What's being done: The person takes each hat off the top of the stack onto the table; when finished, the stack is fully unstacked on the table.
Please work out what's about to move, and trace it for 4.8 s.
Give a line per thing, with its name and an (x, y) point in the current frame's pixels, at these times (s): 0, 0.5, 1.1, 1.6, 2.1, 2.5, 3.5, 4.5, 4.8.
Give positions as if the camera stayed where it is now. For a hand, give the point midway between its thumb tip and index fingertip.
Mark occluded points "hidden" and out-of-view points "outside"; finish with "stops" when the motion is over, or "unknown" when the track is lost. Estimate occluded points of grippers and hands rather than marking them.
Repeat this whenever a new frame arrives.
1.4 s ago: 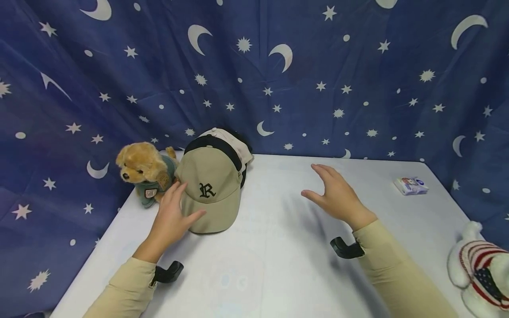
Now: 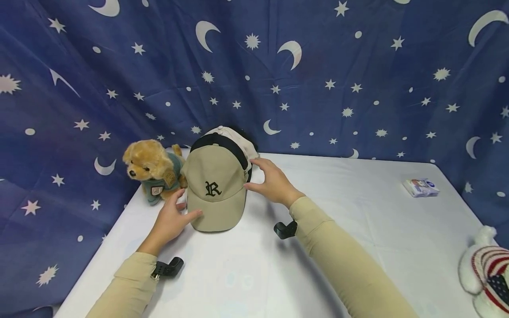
khaki cap with black R: (216, 187) (215, 187) (215, 187) (215, 189) (214, 192) (217, 195) (251, 197) (299, 196) (310, 196)
left hand: (191, 199) (195, 200) (197, 201) (198, 201) (197, 203) (196, 204) (230, 204) (269, 203) (281, 201)
right hand: (246, 173) (233, 171) (230, 169) (227, 171) (223, 175) (224, 173) (266, 170) (317, 167) (330, 168)

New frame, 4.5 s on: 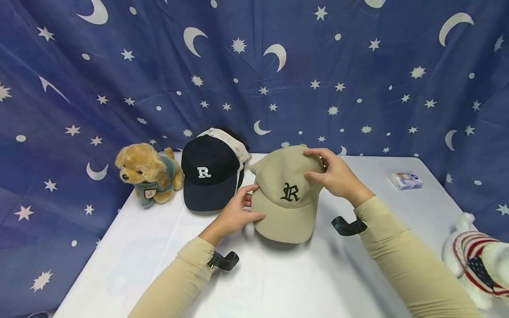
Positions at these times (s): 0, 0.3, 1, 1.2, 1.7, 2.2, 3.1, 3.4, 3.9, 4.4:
khaki cap with black R: (288, 192) (299, 191) (321, 184) (327, 181) (343, 173) (349, 170) (357, 164) (359, 161) stops
left hand: (261, 200) (271, 198) (295, 190) (302, 187) (318, 180) (327, 178) (338, 175) (341, 173) (342, 176) (343, 176)
right hand: (305, 164) (317, 163) (340, 156) (345, 152) (358, 146) (367, 144) (373, 138) (375, 135) stops

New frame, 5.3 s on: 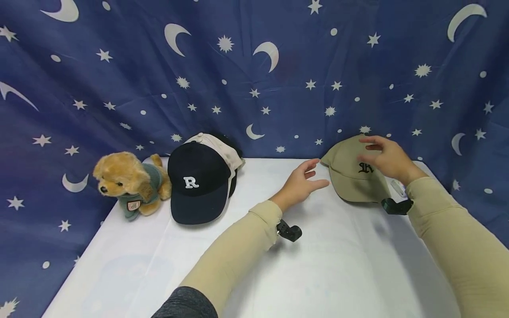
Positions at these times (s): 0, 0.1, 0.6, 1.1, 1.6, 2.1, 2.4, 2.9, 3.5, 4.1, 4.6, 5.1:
left hand: (322, 170) (317, 169) (286, 171) (248, 182) (208, 190) (185, 199) (179, 202) (178, 206) (179, 206) (180, 206) stops
right hand: (355, 149) (351, 151) (328, 163) (298, 180) (275, 180) (259, 177) (248, 176) (227, 174) (217, 169) (214, 172) (211, 174) (206, 172)

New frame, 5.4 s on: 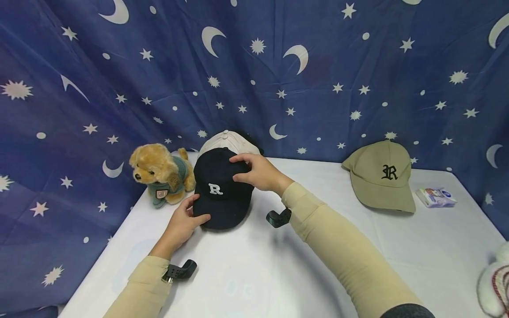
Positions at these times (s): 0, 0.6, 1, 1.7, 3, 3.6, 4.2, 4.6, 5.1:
navy cap with white R: (223, 188) (241, 191) (262, 190) (301, 184) (326, 172) (326, 169) stops
left hand: (204, 204) (219, 207) (239, 206) (274, 198) (304, 185) (305, 183) stops
right hand: (232, 169) (256, 166) (280, 164) (325, 159) (344, 147) stops

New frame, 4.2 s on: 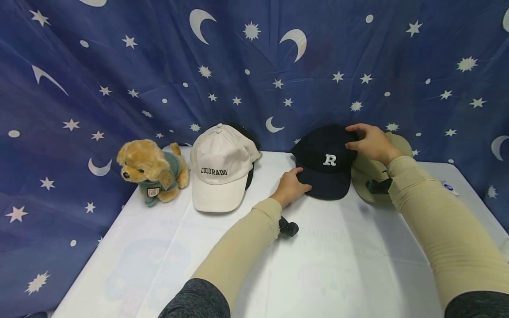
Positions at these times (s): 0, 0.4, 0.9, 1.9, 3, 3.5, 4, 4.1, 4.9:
navy cap with white R: (325, 162) (326, 161) (326, 162) (325, 173) stops
left hand: (306, 177) (305, 177) (305, 177) (294, 177) (231, 187) (203, 186) (196, 187) (197, 187) (200, 188)
right hand: (345, 138) (344, 138) (343, 138) (345, 161) (291, 181) (265, 177) (241, 165) (239, 161) (234, 155)

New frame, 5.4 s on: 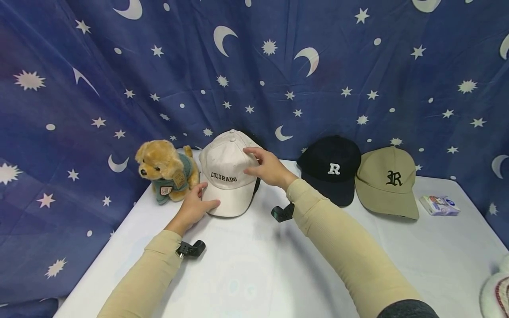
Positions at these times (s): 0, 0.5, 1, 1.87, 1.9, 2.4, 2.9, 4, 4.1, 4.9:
white COLORADO cap: (230, 175) (229, 178) (233, 185) (263, 191) (265, 191) (298, 199) (328, 208) (385, 229) (387, 231) (407, 245)
left hand: (211, 191) (211, 191) (214, 194) (241, 199) (243, 200) (271, 209) (299, 219) (350, 241) (353, 244) (373, 258)
right hand: (243, 161) (241, 163) (244, 164) (279, 160) (281, 160) (315, 166) (347, 172) (403, 187) (407, 190) (424, 200)

